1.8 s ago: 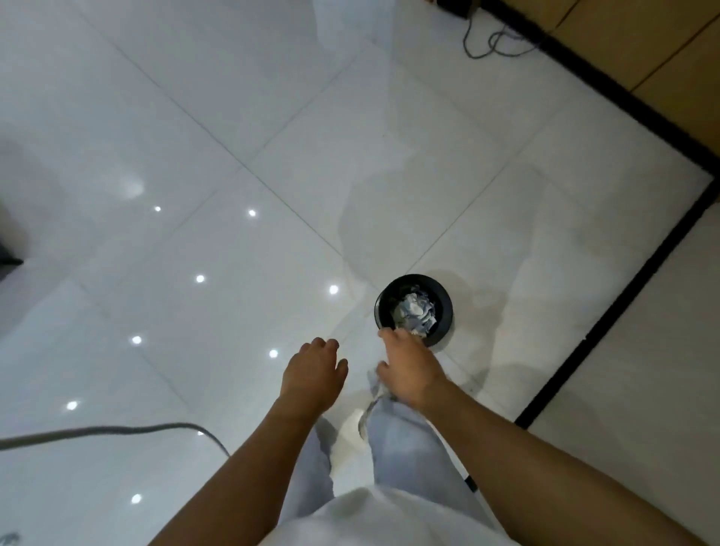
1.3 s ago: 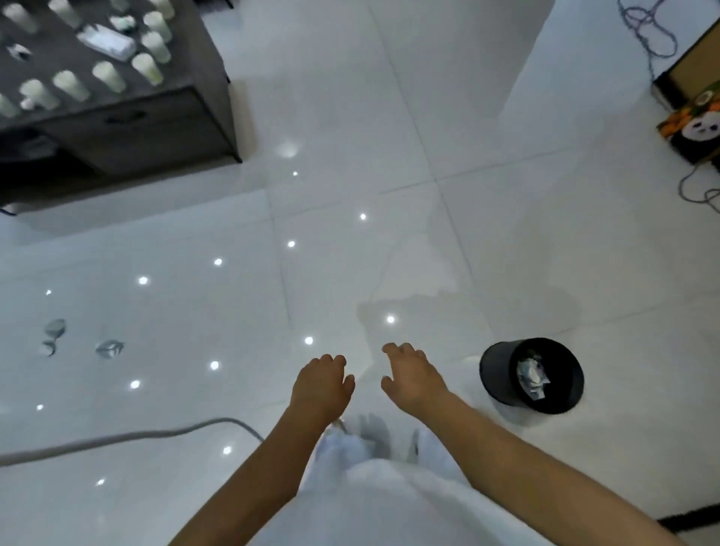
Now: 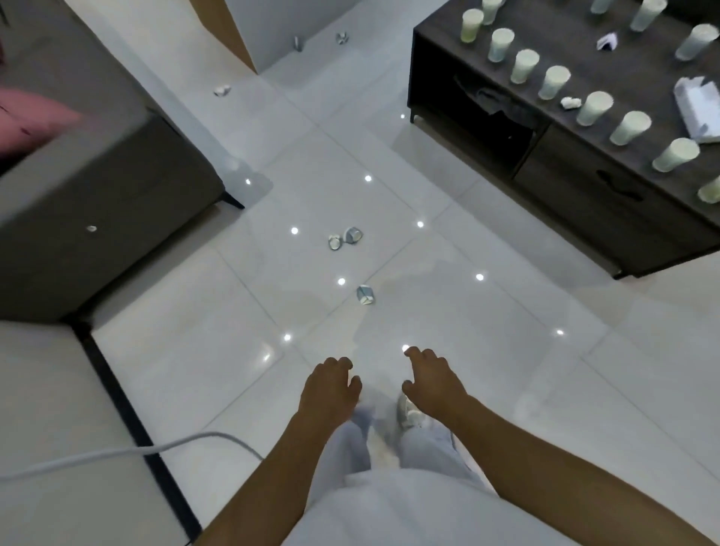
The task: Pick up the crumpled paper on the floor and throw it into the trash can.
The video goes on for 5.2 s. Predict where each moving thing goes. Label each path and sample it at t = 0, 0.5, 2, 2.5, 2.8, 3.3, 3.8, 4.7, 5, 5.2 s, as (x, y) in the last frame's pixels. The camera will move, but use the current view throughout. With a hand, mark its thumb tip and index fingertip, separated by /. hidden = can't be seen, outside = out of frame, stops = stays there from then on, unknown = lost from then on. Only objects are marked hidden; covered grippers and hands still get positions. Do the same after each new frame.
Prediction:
crumpled blue and white paper cup: (366, 295) (366, 295) (348, 287) (320, 235) (297, 209) (297, 217) (309, 228) (324, 134) (320, 109) (312, 109)
small crumpled blue and white paper cup: (334, 242) (334, 242) (334, 242) (334, 242) (334, 242) (334, 242) (334, 238) (343, 146) (340, 133) (332, 152)
left hand: (356, 371)/(350, 360) (275, 255)/(275, 255) (339, 279)/(338, 276) (316, 233)/(323, 232) (291, 206)/(299, 206) (291, 213)/(298, 213) (304, 226)/(310, 224) (319, 131)/(326, 135) (321, 105)/(321, 113) (312, 104)/(313, 114)
right hand: (408, 379)/(408, 351) (319, 270)/(330, 259) (349, 288)/(352, 281) (319, 239)/(324, 228) (307, 212)/(317, 198) (325, 217)/(332, 210) (329, 246)/(332, 234) (339, 149)/(348, 137) (331, 135)/(350, 124) (319, 151)/(345, 142)

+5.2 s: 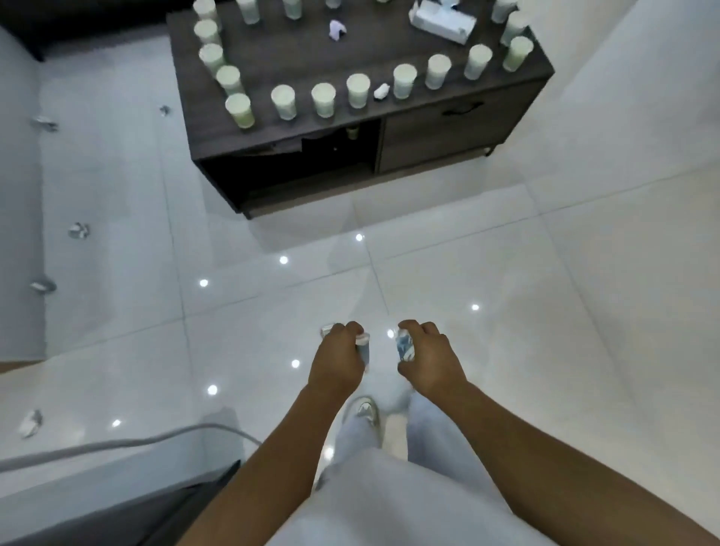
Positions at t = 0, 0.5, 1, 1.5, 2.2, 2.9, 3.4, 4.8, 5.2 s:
crumpled blue and white paper cup: (362, 347) (595, 385) outside outside outside outside outside hidden hidden
small crumpled blue and white paper cup: (405, 344) (631, 428) outside outside outside outside outside hidden hidden
left hand: (351, 343)/(359, 347) (587, 373)/(594, 377) outside outside outside outside outside outside outside
right hand: (401, 361)/(399, 324) (624, 444)/(635, 403) outside outside outside outside outside outside outside

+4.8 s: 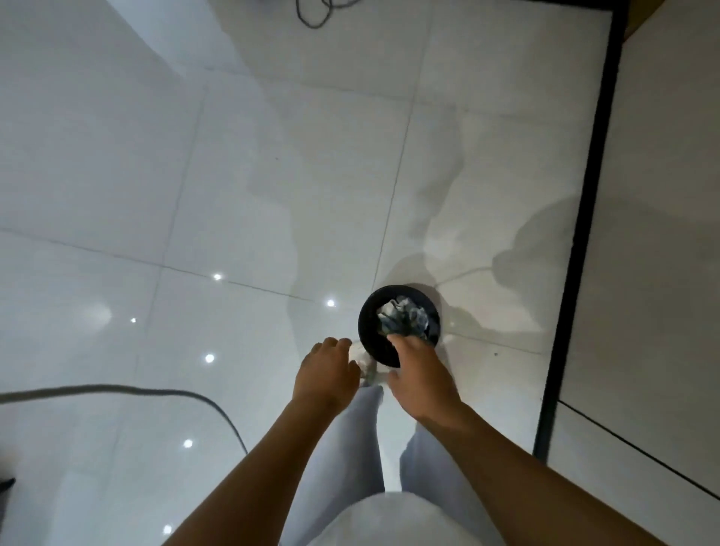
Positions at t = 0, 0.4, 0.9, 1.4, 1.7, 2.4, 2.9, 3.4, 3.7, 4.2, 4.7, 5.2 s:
left hand: (354, 353)/(351, 335) (313, 502)/(304, 476) outside outside outside outside outside outside outside outside outside outside
right hand: (388, 363)/(389, 327) (361, 466)/(347, 426) outside outside outside outside outside outside outside outside outside outside

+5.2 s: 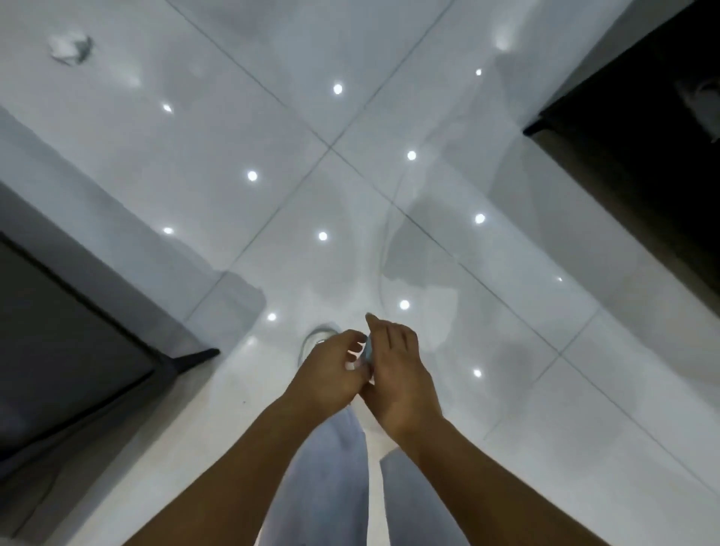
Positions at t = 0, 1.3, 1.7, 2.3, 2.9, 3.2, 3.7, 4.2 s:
crushed blue and white paper cup: (364, 352) outside outside outside (54, 106) outside outside hidden
crumpled white and blue paper cup: (70, 48) (70, 48) (70, 48) (70, 48) (69, 57) (10, 26) outside hidden
left hand: (372, 356)/(373, 340) outside outside outside (52, 100)/(46, 103) outside outside unknown
right hand: (357, 365)/(366, 306) outside outside outside (77, 65)/(66, 50) (15, 39)/(8, 25) outside unknown

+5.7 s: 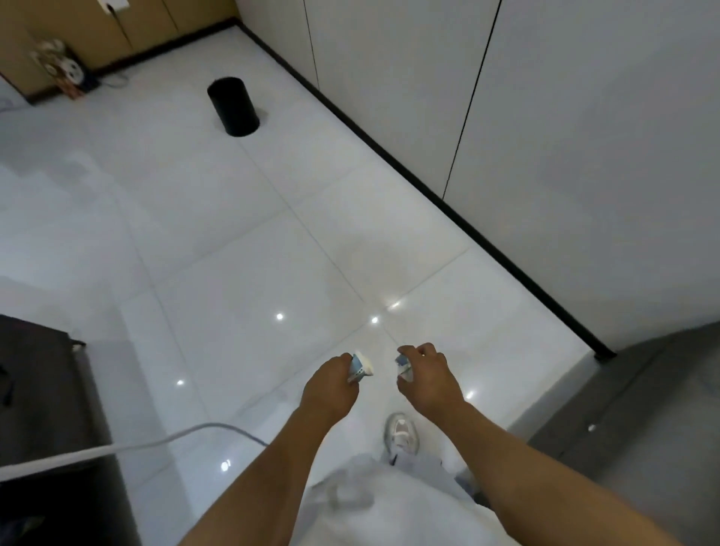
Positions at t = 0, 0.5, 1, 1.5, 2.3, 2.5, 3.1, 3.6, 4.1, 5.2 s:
crushed blue and white paper cup: (360, 367) (322, 230) (271, 130) (259, 47) outside outside (189, 7) (192, 17) (192, 17) hidden
crumpled white and blue paper cup: (404, 366) (355, 229) (299, 130) (289, 50) outside outside (211, 16) (227, 52) (214, 55) hidden
left hand: (353, 375)/(351, 370) (318, 239)/(317, 234) (268, 138)/(268, 138) (256, 54)/(256, 55) outside/(195, 0) outside (192, 17)/(192, 21) (218, 60)/(213, 65) (207, 60)/(205, 65) (165, 2)/(164, 13)
right hand: (401, 372)/(399, 348) (351, 231)/(349, 217) (295, 129)/(293, 121) (288, 49)/(284, 46) outside outside (208, 13)/(208, 14) (224, 51)/(224, 51) (215, 54)/(215, 53) outside/(158, 4)

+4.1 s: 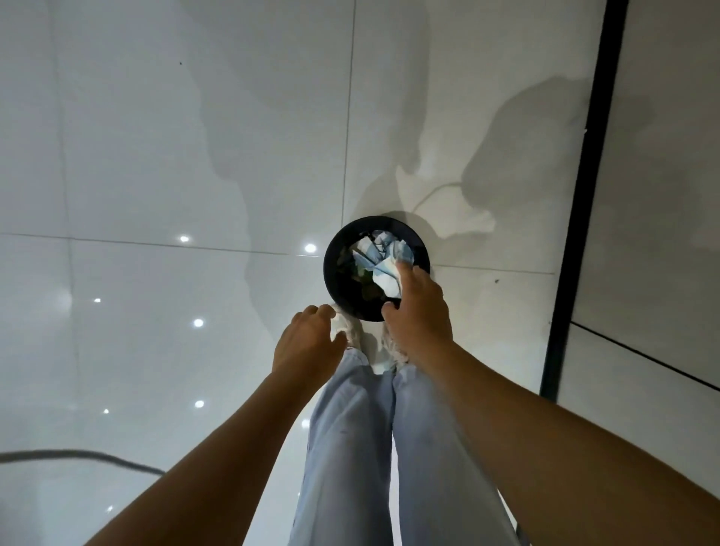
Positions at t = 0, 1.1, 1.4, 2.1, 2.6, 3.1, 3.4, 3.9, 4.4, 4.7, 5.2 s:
left hand: (344, 324)/(334, 304) outside outside outside outside outside outside outside outside outside outside
right hand: (387, 297)/(399, 257) outside outside outside outside outside outside outside outside outside outside

